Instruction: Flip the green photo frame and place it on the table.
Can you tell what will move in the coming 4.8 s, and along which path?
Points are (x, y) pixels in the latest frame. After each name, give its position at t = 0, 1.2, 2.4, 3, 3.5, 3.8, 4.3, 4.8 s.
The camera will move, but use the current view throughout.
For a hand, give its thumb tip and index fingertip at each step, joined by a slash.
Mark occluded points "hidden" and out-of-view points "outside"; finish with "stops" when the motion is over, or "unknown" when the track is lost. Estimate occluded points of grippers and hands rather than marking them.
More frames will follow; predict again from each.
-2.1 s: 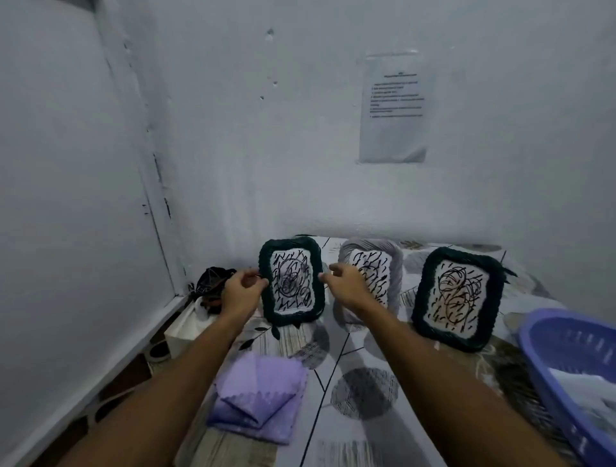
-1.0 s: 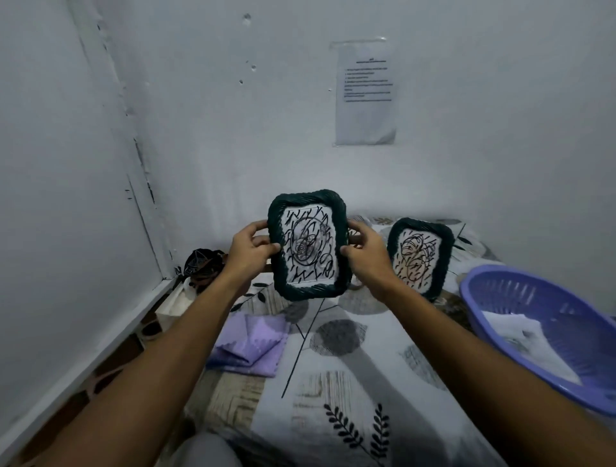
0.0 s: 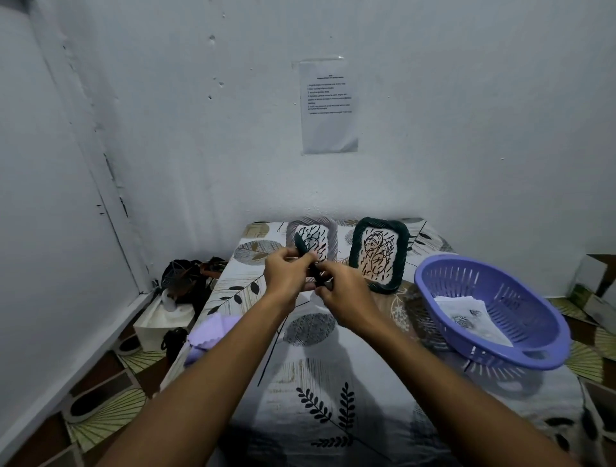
green woven photo frame: (312, 262) (326, 339) (326, 343) (326, 341) stops
left hand: (315, 255)/(310, 257) (292, 312)/(295, 315) (298, 307)/(297, 306) (328, 323)/(304, 321) (324, 357)/(302, 316) (313, 356)/(287, 317) (303, 364)/(290, 348) (296, 363)/(286, 342)
right hand: (314, 283)/(310, 263) (360, 323)/(355, 322) (345, 306)/(346, 306) (324, 319)/(343, 314) (328, 354)/(346, 322) (335, 345)/(359, 313) (345, 364)/(358, 357) (355, 361)/(359, 351)

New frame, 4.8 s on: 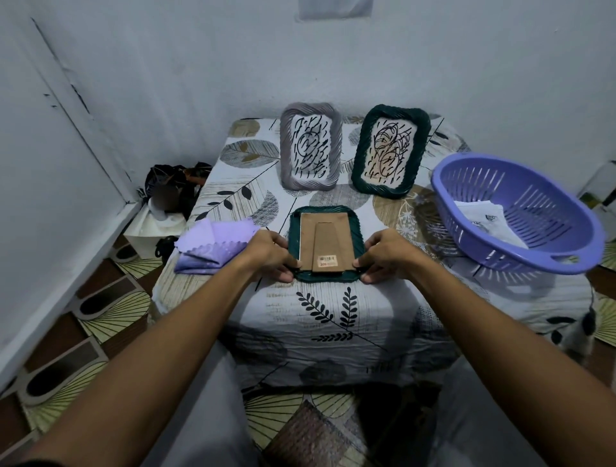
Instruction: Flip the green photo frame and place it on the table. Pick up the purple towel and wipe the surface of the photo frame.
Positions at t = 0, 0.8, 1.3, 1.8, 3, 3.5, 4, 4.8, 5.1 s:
green woven photo frame: (325, 244) (326, 244) (313, 249) stops
brown cardboard frame backing: (325, 242) (325, 242) (312, 247) stops
purple towel: (214, 246) (214, 246) (214, 246) (214, 246) (223, 246) (223, 245) (225, 248) (220, 236) (222, 219)
left hand: (295, 268)/(284, 248) (293, 212)/(291, 225) (279, 213)/(277, 226) (256, 217)/(258, 215) (209, 227)/(212, 223) (216, 263)/(217, 230) (219, 263)/(226, 244) (216, 255)/(218, 224) (217, 233)/(219, 208)
right hand: (358, 266)/(364, 257) (360, 232)/(364, 239) (345, 237)/(348, 246) (331, 221)/(332, 218) (250, 235)/(246, 235) (247, 242)/(245, 240) (229, 232)/(240, 230) (224, 259)/(228, 231) (227, 240)/(228, 215)

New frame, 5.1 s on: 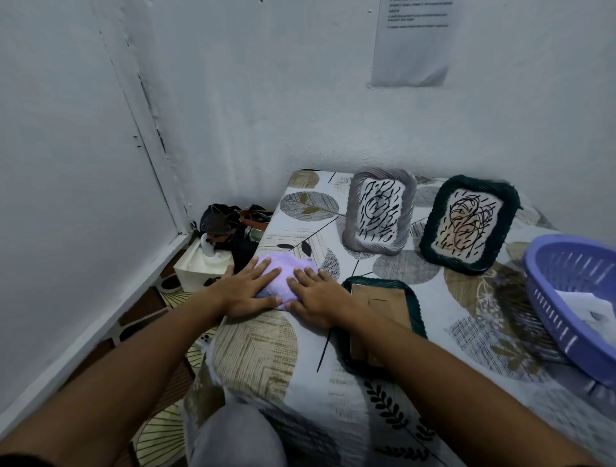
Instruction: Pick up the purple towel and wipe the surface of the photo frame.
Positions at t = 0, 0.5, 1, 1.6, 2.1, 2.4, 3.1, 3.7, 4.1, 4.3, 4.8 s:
green woven photo frame: (381, 325) (381, 325) (383, 329) (384, 330) (387, 331) (387, 332) (387, 332) (387, 331) (387, 328) (379, 328) (365, 327)
brown cardboard frame backing: (382, 316) (382, 316) (382, 325) (382, 321) (385, 322) (386, 321) (386, 317) (451, 319) (469, 335) (457, 334) (443, 333)
white paper sheet: hidden hidden hidden hidden hidden hidden hidden (389, 327) (388, 324) (380, 323) (365, 323)
left hand: (282, 298)/(280, 264) (336, 307)/(329, 280) (351, 319)/(355, 305) (349, 312)/(354, 305) (362, 316)/(363, 319) (355, 317)/(358, 319) (357, 316)/(357, 312) (417, 352)/(405, 297) (436, 393)/(433, 312) (426, 391)/(426, 311) (410, 390)/(411, 309)
right hand: (287, 302)/(289, 273) (367, 280)/(364, 276) (397, 322)/(395, 320) (398, 323)/(390, 310) (398, 321)/(393, 311) (398, 322)/(396, 318) (392, 322)/(409, 298) (465, 326)/(473, 295) (484, 340)/(493, 309) (471, 340)/(478, 309) (450, 338)/(465, 325)

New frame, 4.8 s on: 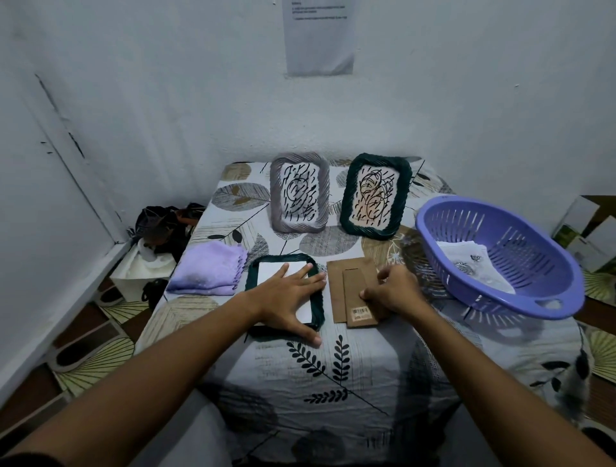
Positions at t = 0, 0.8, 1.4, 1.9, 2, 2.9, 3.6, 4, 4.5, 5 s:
white paper sheet: (285, 292) (282, 293) (281, 290) (288, 286) (290, 277) (411, 278) (426, 284) stops
white paper with gray drawing: (474, 266) (474, 266) (474, 266) (474, 266) (474, 266) (474, 266) (474, 266) (469, 269) (471, 264) (472, 224)
left hand: (320, 339)/(328, 275) (273, 312)/(265, 282) (270, 317)/(266, 282) (268, 300)/(263, 275) (266, 278)/(260, 260) (391, 275)/(387, 257) (413, 245)/(406, 243) (439, 244)/(427, 240) (439, 243)/(421, 237) (457, 190)/(463, 199)
right hand: (361, 293)/(373, 281) (317, 281)/(311, 286) (295, 286)/(303, 287) (305, 282)/(308, 286) (310, 279)/(313, 281) (446, 246)/(446, 246) (461, 240)/(463, 247) (484, 283)/(501, 262) (493, 260)/(503, 258) (468, 210)/(467, 211)

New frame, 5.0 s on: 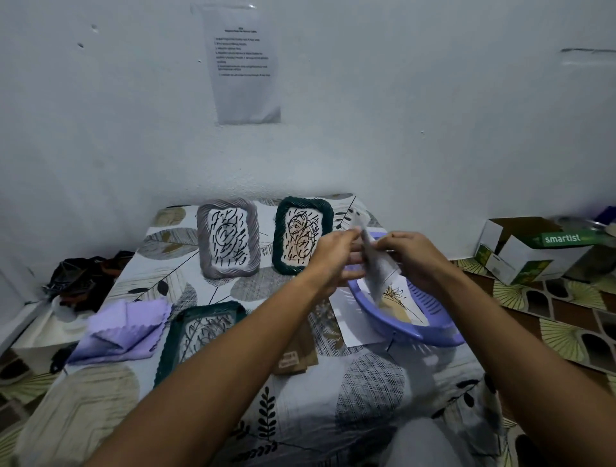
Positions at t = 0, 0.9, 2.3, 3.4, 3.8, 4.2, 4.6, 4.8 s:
brown cardboard frame backing: (293, 345) (293, 345) (293, 345) (293, 345) (293, 345) (288, 338) (290, 336) (288, 333)
white paper with gray drawing: (376, 262) (220, 316) (182, 358) (177, 356) (174, 356) (167, 374) stops
left hand: (360, 232)/(366, 240) (202, 316)/(207, 302) (187, 382)/(194, 337) (190, 377)/(196, 337) (191, 375)/(196, 333) (277, 324)/(273, 301) (276, 309)/(274, 301) (268, 306)/(274, 308)
right hand: (374, 248)/(372, 249) (252, 310)/(246, 301) (218, 372)/(218, 331) (218, 369)/(221, 330) (219, 367)/(222, 329) (306, 313)/(300, 308) (307, 322)/(298, 319) (311, 322)/(304, 313)

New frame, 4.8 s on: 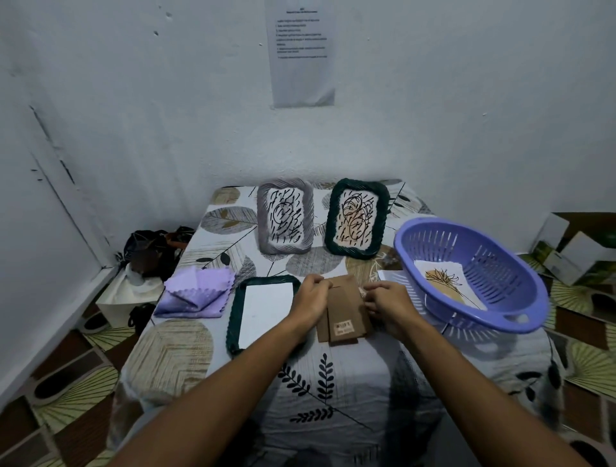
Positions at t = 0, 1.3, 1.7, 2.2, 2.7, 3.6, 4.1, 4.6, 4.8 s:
green woven photo frame: (266, 315) (266, 315) (266, 315) (266, 319) (268, 318) (284, 319) (288, 320) stops
brown cardboard frame backing: (343, 308) (259, 309) (259, 311) (260, 315) (261, 318) (280, 318) (283, 315) stops
left hand: (327, 280)/(331, 283) (254, 319)/(245, 306) (255, 320)/(243, 306) (256, 323)/(248, 316) (260, 331)/(247, 326) (250, 313)/(249, 321) (251, 287)/(258, 281) (257, 288)/(264, 283) (259, 290)/(263, 284)
right hand: (367, 299)/(360, 290) (282, 315)/(285, 289) (283, 318)/(286, 299) (284, 318)/(288, 310) (287, 321)/(291, 311) (316, 309)/(320, 316) (313, 284)/(306, 279) stops

